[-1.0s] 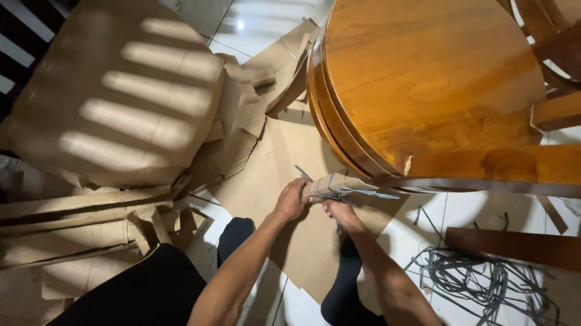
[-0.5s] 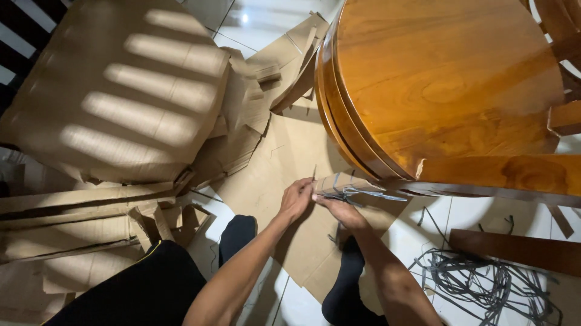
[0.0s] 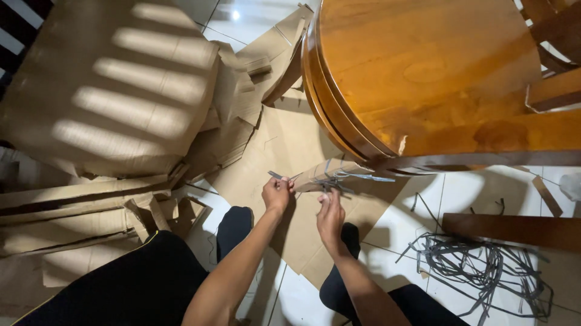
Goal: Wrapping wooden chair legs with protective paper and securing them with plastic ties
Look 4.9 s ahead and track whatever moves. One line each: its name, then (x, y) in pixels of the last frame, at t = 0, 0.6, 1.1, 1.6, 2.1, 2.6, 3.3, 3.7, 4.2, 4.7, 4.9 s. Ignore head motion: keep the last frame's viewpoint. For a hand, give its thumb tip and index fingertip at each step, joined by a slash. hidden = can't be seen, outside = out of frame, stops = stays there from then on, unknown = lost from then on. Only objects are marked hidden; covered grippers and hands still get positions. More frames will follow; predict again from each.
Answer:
gray plastic tie: (287, 183) (295, 197) (299, 200) (297, 198) (301, 199) (305, 192) (302, 196) (299, 191) (304, 194) (308, 188) (310, 189)
left hand: (287, 179)/(289, 182) (287, 201)/(290, 199) (289, 205)/(291, 203) (301, 212)/(302, 213) (298, 201)/(304, 193) (305, 195)/(297, 198) (291, 193)/(292, 192) (273, 183)/(276, 184) (288, 184)/(288, 184) (300, 188)/(298, 192) (301, 189)/(298, 192)
right hand: (323, 198)/(320, 195) (310, 206)/(303, 201) (309, 206)/(305, 202) (306, 201)/(300, 197) (308, 209)/(300, 203) (313, 202)/(311, 199) (310, 201)/(314, 201) (319, 193)/(322, 194) (325, 190)/(320, 189) stops

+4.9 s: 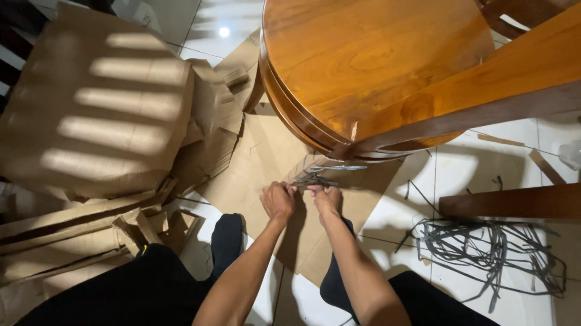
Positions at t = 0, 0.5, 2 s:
right hand: (317, 187)/(313, 187) (304, 195)/(305, 199) (299, 193)/(297, 186)

